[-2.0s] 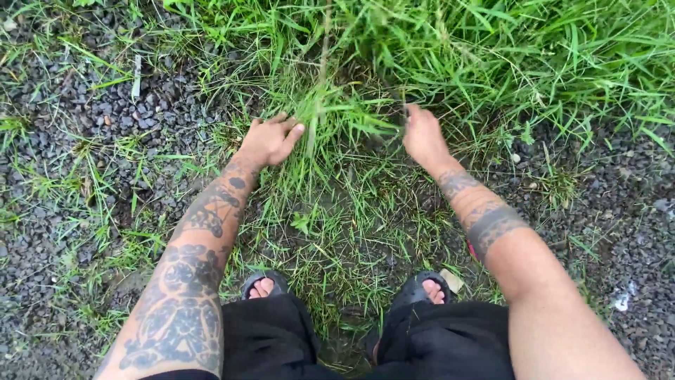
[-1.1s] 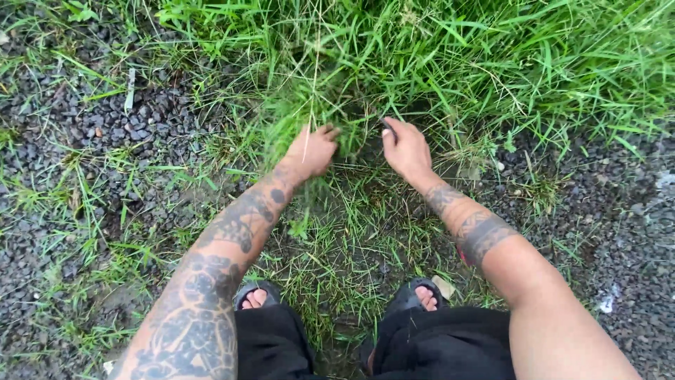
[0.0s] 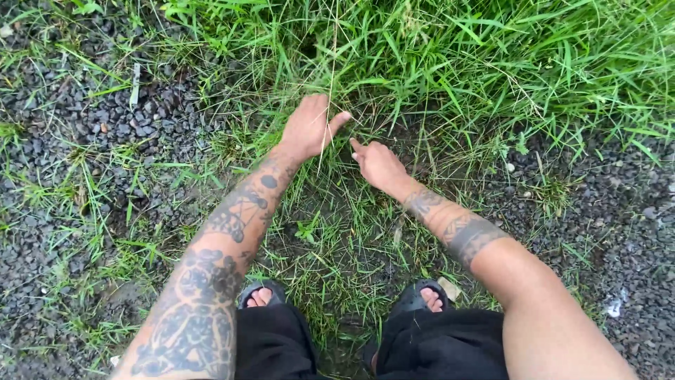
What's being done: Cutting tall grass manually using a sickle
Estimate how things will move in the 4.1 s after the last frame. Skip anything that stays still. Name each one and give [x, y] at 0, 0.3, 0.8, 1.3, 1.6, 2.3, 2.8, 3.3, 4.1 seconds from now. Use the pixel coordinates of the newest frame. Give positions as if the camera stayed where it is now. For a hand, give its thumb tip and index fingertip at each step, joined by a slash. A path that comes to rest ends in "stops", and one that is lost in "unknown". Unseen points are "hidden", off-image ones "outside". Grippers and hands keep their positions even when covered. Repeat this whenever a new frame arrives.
dark curved sickle: [351, 139] [371, 111] [389, 115] [371, 118] [370, 126] [371, 151] [417, 158] [415, 141] [375, 114]
bunch of long green grass: [295, 106] [296, 106] [304, 120] [299, 124] [322, 136] [329, 160] [341, 152] [316, 154] [315, 119]
left hand: [349, 111]/[329, 103] [326, 148]/[295, 99] [310, 143]/[294, 107] [303, 133]/[302, 132] [346, 119]/[337, 94] [350, 89]/[309, 97] [377, 91]/[321, 105] [317, 128]/[306, 116] [325, 115]/[322, 135]
right hand: [356, 159]/[349, 145] [377, 132]/[369, 118] [386, 126]/[380, 124] [375, 146]/[377, 133] [373, 159]/[374, 148] [385, 182]/[383, 168] [438, 196]/[435, 179] [432, 168]/[429, 156] [377, 131]/[376, 121]

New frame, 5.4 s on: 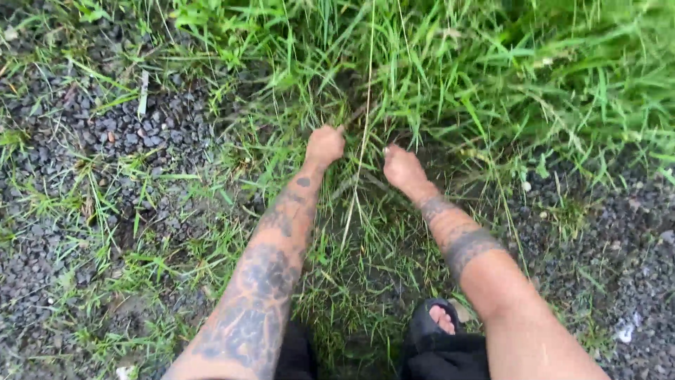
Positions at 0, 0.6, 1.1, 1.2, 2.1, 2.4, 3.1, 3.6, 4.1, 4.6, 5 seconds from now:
dark curved sickle: [384, 146] [375, 148] [380, 148] [370, 142] [378, 145] [360, 140] [370, 145] [376, 149] [375, 144] [374, 140] [405, 142]
bunch of long green grass: [327, 132] [322, 131] [324, 131] [317, 127] [324, 137] [319, 137] [320, 137] [324, 137] [317, 139] [284, 163] [235, 165]
left hand: [342, 135]/[336, 145] [334, 131]/[333, 145] [337, 134]/[331, 143] [332, 132]/[328, 145] [341, 140]/[332, 149] [329, 135]/[332, 148] [338, 137]/[339, 153] [337, 151]/[333, 159] [334, 152]/[328, 161] [304, 161]/[299, 175] [245, 149]/[254, 148]
right hand: [384, 164]/[383, 166] [378, 165]/[378, 160] [383, 157]/[381, 155] [370, 157]/[369, 155] [381, 170]/[380, 168] [359, 155]/[364, 159] [371, 161]/[375, 159] [379, 161]/[381, 163] [355, 141]/[355, 143] [379, 144]/[380, 152] [408, 161]/[415, 161]

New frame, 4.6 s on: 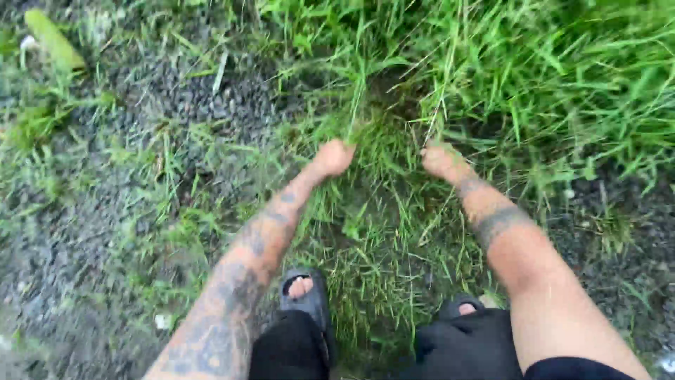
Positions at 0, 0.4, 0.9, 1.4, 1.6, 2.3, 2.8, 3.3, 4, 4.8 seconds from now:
dark curved sickle: [422, 145] [452, 149] [433, 144] [465, 153] [452, 155] [405, 139] [431, 151] hidden hidden [535, 124]
bunch of long green grass: [337, 153] [296, 147] [201, 160] [378, 129] [377, 137] [362, 140] [386, 131] [373, 149] [346, 153] [310, 105]
left hand: [357, 153]/[349, 167] [309, 133]/[314, 135] [211, 132]/[199, 145] [412, 129]/[371, 115] [384, 132]/[374, 125] [370, 135]/[363, 138] [393, 134]/[389, 139] [388, 143]/[380, 151] [360, 148]/[349, 148] [347, 104]/[321, 114]
right hand: [427, 148]/[426, 158] [454, 167]/[460, 169] [435, 152]/[439, 148] [476, 171]/[473, 173] [458, 170]/[456, 171] [408, 155]/[404, 149] [431, 168]/[434, 166] [402, 156]/[403, 153] [415, 180]/[419, 185] [535, 165]/[533, 173]

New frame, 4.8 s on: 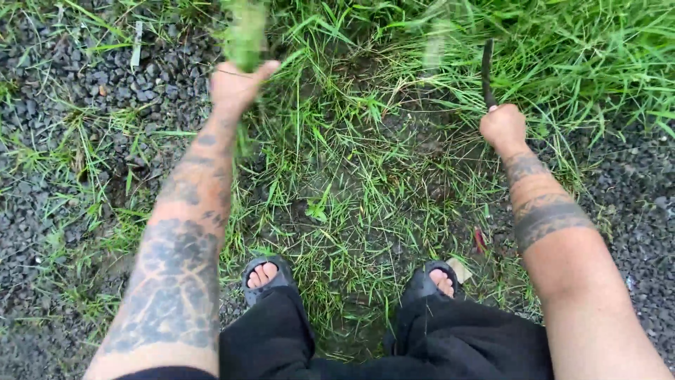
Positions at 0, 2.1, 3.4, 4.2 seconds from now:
dark curved sickle: [487, 74] [438, 99] [518, 104] [523, 128]
bunch of long green grass: [245, 69] [319, 52] [326, 56] [387, 81]
left hand: [286, 65]/[260, 80] [328, 60]/[317, 49] [353, 61]/[340, 46] [408, 97]/[409, 83]
right hand: [489, 117]/[488, 126] [448, 137]/[441, 146] [520, 124]/[515, 134] [518, 142]/[511, 155]

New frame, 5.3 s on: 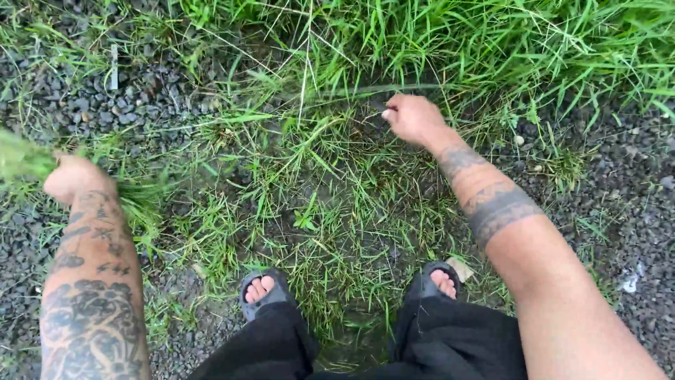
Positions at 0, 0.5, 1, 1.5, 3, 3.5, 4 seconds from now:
dark curved sickle: [380, 103] [422, 99] [441, 109] [436, 108] [432, 109] [426, 115] [398, 108]
bunch of long green grass: [74, 177] [313, 46] [337, 71] [315, 88] [335, 131] [339, 153] [217, 126]
left hand: [61, 162]/[71, 165] [353, 15]/[301, 34] [346, 73]/[349, 72] [322, 89]/[316, 91] [356, 122]/[347, 131] [357, 146]/[350, 152] [229, 104]/[219, 115]
right hand: [384, 117]/[386, 117] [436, 117]/[435, 116] [458, 125]/[457, 121] [442, 124]/[443, 124] [442, 121]/[445, 124] [432, 124]/[437, 127] [408, 119]/[414, 123]

